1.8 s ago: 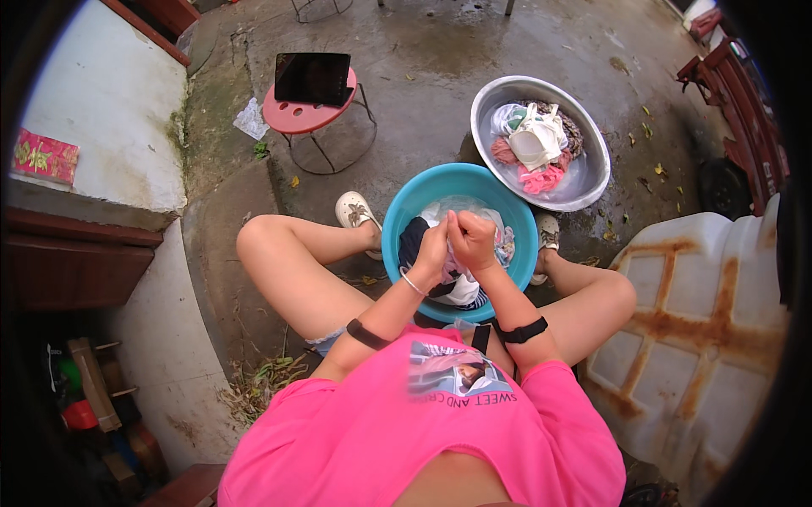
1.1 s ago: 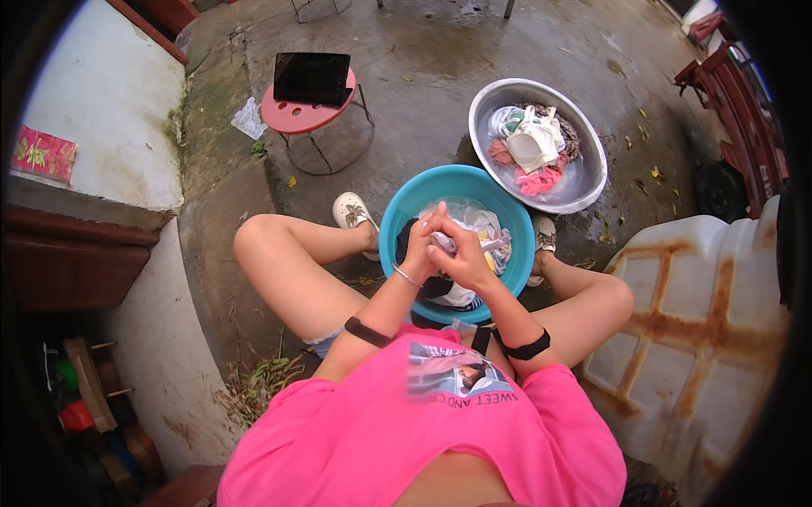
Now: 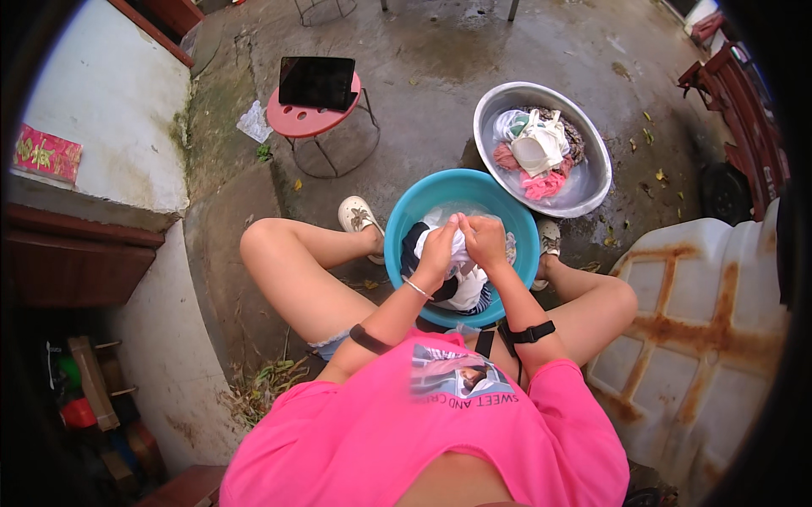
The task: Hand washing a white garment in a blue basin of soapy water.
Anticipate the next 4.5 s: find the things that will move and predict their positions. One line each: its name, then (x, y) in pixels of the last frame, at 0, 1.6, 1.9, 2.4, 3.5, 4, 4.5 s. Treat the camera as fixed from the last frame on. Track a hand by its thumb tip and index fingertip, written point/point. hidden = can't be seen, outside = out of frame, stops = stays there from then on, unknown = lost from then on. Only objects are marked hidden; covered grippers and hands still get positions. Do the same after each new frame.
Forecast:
white printed garment: (458, 250) (459, 251) (462, 237) (465, 238) (465, 252) (465, 247) (471, 265)
left hand: (445, 212)/(460, 226) (460, 211)/(471, 224) (463, 217)/(455, 233) (440, 215)/(450, 234) (479, 241)/(470, 240) (437, 201)/(437, 225) (441, 206)/(444, 238)
right hand: (457, 221)/(461, 226) (464, 210)/(466, 227) (473, 204)/(478, 212) (439, 235)/(449, 250) (479, 222)/(485, 225) (413, 279)/(419, 275) (407, 277)/(432, 288)

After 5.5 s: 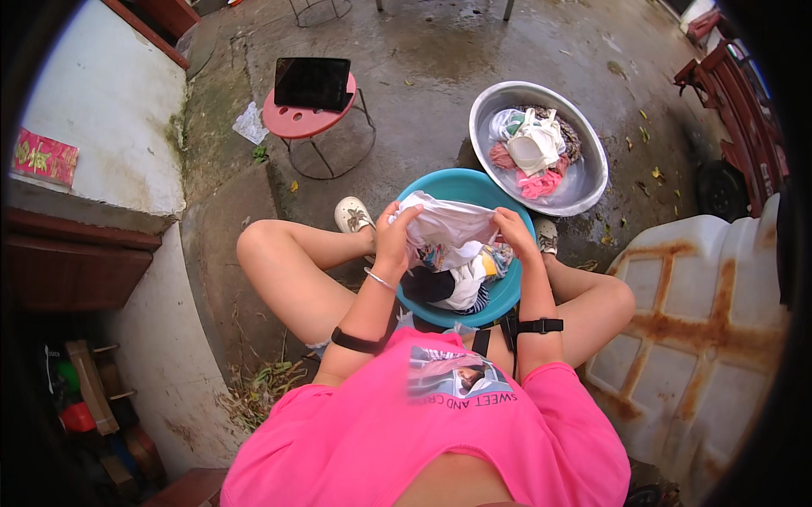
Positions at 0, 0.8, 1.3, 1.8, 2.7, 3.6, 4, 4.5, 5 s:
white printed garment: (449, 226) (453, 231) (447, 241) (453, 232) (443, 232) (451, 249) (464, 231) (452, 231) (451, 252)
left hand: (421, 205)/(416, 201) (446, 228)/(459, 238) (449, 222)/(461, 224) (453, 224)/(470, 227) (446, 216)/(451, 228) (478, 295)/(463, 284) (444, 221)/(438, 207) (427, 196)/(434, 199) (442, 212)/(456, 217)
right hand: (490, 218)/(486, 225) (418, 246)/(437, 256) (448, 225)/(462, 240) (422, 246)/(435, 255) (436, 231)/(448, 247) (462, 256)/(467, 253) (472, 223)/(474, 230) (478, 215)/(473, 211) (450, 213)/(457, 222)

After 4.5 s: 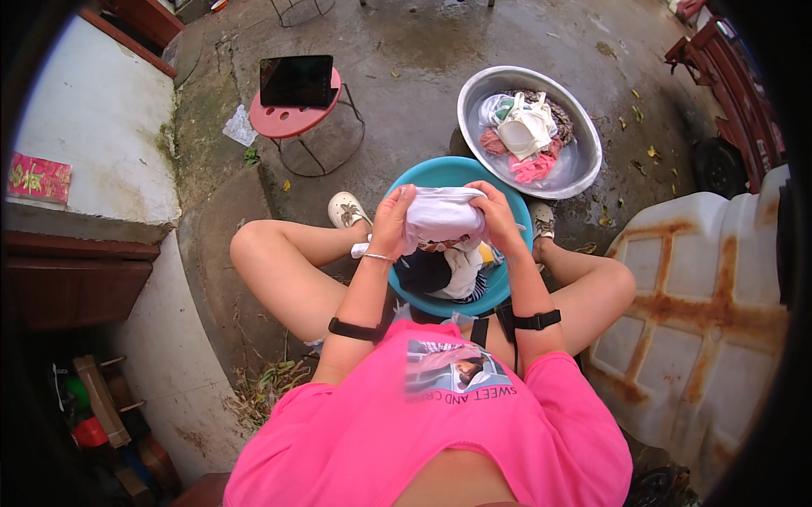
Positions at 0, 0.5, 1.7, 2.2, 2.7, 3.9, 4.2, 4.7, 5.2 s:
white printed garment: (443, 219) (443, 240) (424, 223) (433, 245) (454, 238) (461, 232) (448, 242) (443, 226) (451, 235)
left hand: (414, 186)/(422, 188) (431, 201)/(446, 205) (397, 188)/(409, 191) (425, 204)/(430, 221) (461, 221)/(454, 226) (446, 218)/(446, 218) (439, 201)/(456, 211) (442, 210)/(444, 230) (457, 211)/(458, 214)
right hand: (468, 202)/(463, 198) (439, 201)/(448, 210) (450, 220)/(440, 200) (429, 215)/(438, 226) (467, 184)/(476, 199) (414, 241)/(428, 234) (451, 196)/(459, 216) (418, 233)/(436, 244) (471, 177)/(476, 201)

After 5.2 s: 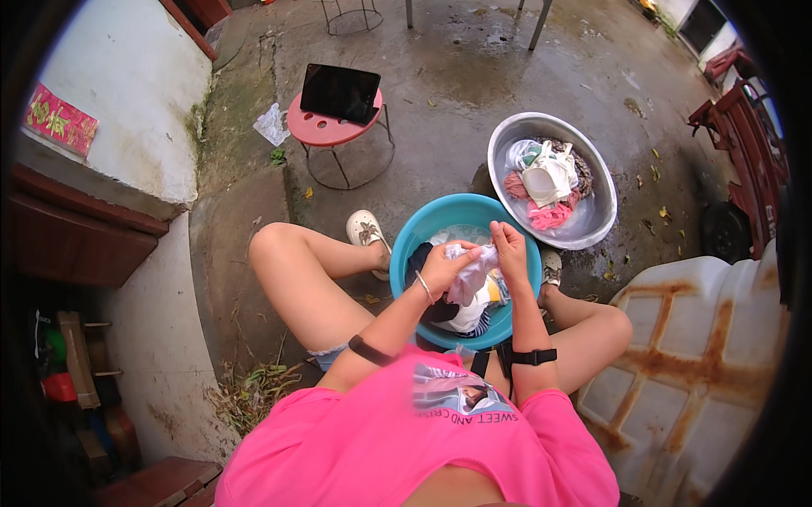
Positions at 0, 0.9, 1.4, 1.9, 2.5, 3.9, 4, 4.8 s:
white printed garment: (469, 270) (465, 272) (464, 258) (459, 276) (460, 267) (464, 249) (464, 244) (467, 261)
left hand: (479, 248)/(479, 252) (459, 233)/(470, 255) (453, 225)/(450, 232) (457, 233)/(460, 248) (435, 221)/(450, 239) (441, 223)/(439, 221) (450, 230)/(448, 225) (457, 250)/(467, 232)
right hand: (496, 218)/(497, 242) (474, 228)/(484, 245) (486, 240)/(474, 233) (456, 244)/(463, 258) (472, 260)/(490, 263) (510, 234)/(514, 234) (494, 229)/(496, 230) (486, 221)/(477, 234)

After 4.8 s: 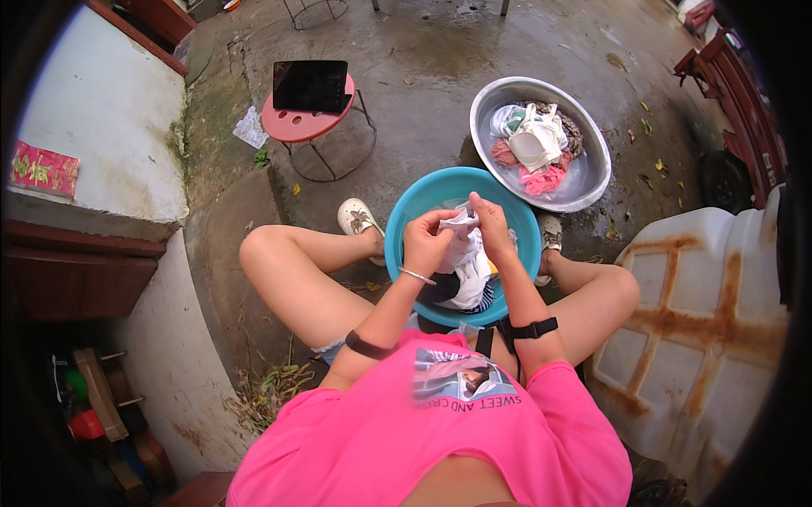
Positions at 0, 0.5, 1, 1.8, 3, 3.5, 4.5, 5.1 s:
white printed garment: (459, 237) (447, 236) (449, 242) (464, 257) (457, 247) (465, 231) (447, 254) (456, 243)
left hand: (448, 227)/(455, 208) (418, 196)/(428, 209) (432, 201)/(436, 229) (471, 221)/(470, 236) (436, 200)/(442, 227) (465, 236)/(455, 225) (432, 205)/(436, 235) (456, 216)/(442, 226)
right hand: (473, 194)/(466, 208) (450, 222)/(465, 235) (424, 251)/(443, 264) (501, 185)/(491, 206) (449, 213)/(456, 225) (481, 207)/(477, 196) (436, 234)/(444, 242) (458, 235)/(457, 237)

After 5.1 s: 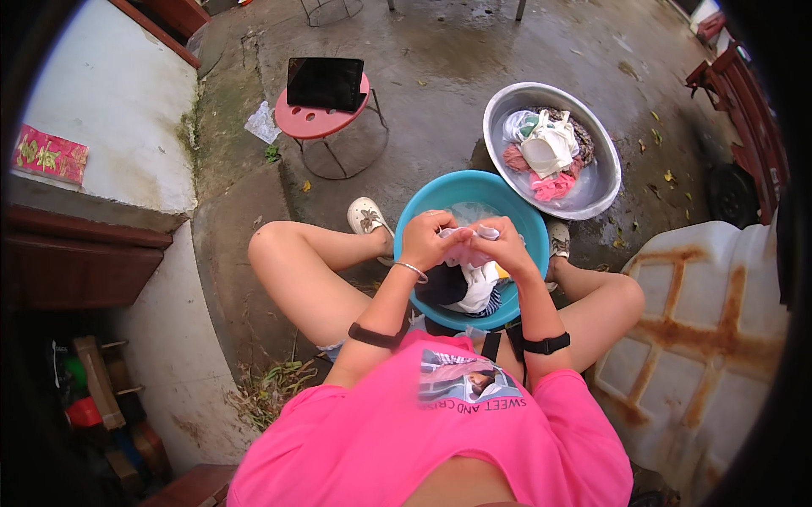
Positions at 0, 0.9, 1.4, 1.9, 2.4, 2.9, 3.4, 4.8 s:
white printed garment: (466, 246) (466, 240) (469, 240) (465, 225) (457, 252) (441, 237) (456, 227) (465, 227)
left hand: (466, 220)/(452, 229) (453, 206)/(466, 229) (462, 208)/(470, 230) (451, 202)/(455, 208) (441, 206)/(449, 216) (422, 204)/(435, 213) (452, 205)/(455, 222) (478, 209)/(472, 201)
right hand: (468, 238)/(467, 241) (468, 212)/(471, 219) (469, 214)/(467, 217) (468, 212)/(467, 208) (455, 223)/(457, 221) (510, 187)/(504, 190) (519, 204)/(519, 207) (643, 220)/(651, 208)

